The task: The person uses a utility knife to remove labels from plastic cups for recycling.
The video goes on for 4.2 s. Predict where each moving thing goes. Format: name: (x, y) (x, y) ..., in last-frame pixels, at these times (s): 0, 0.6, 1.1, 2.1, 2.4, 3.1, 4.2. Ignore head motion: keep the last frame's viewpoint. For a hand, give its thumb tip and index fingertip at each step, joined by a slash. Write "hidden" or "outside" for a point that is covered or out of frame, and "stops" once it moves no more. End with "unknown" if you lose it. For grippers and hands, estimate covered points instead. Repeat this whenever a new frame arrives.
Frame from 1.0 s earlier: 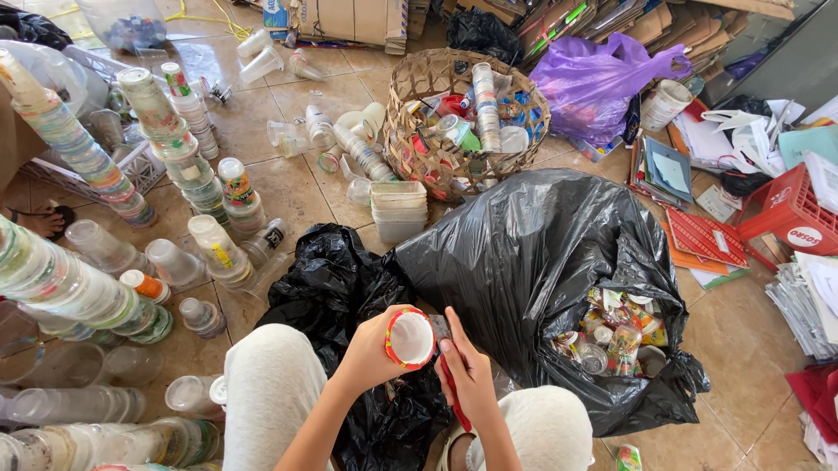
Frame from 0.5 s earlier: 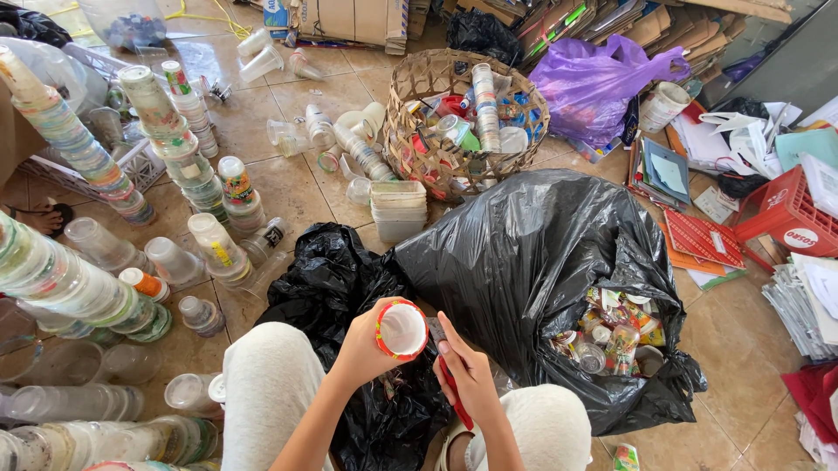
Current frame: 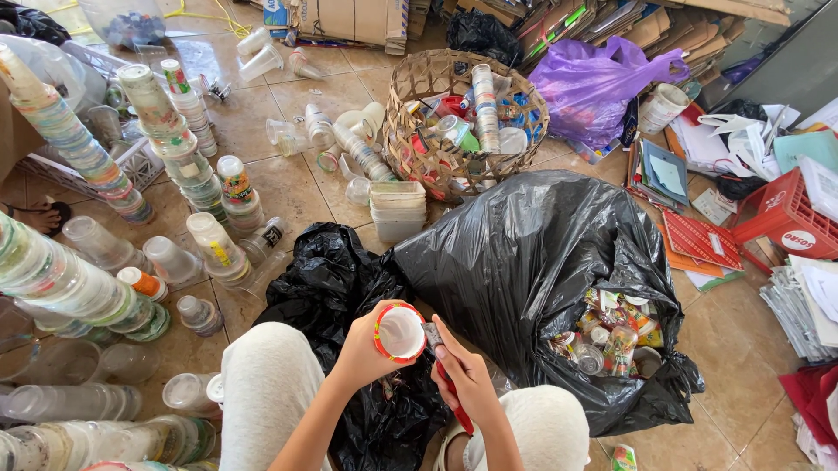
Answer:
white plastic cup with red rim: (399, 332) (406, 335) (411, 340) (413, 348) (415, 347) (410, 330) (407, 341)
left hand: (416, 356)/(405, 310) (427, 342)/(423, 316) (428, 347)/(427, 326) (428, 346)/(431, 331) (431, 350)/(431, 331) (426, 343)/(423, 315) (411, 332)/(413, 310)
right hand: (439, 351)/(432, 318) (443, 345)/(436, 311) (445, 342)/(439, 308) (444, 348)/(436, 314) (446, 348)/(438, 314) (442, 348)/(435, 315) (438, 356)/(422, 345)

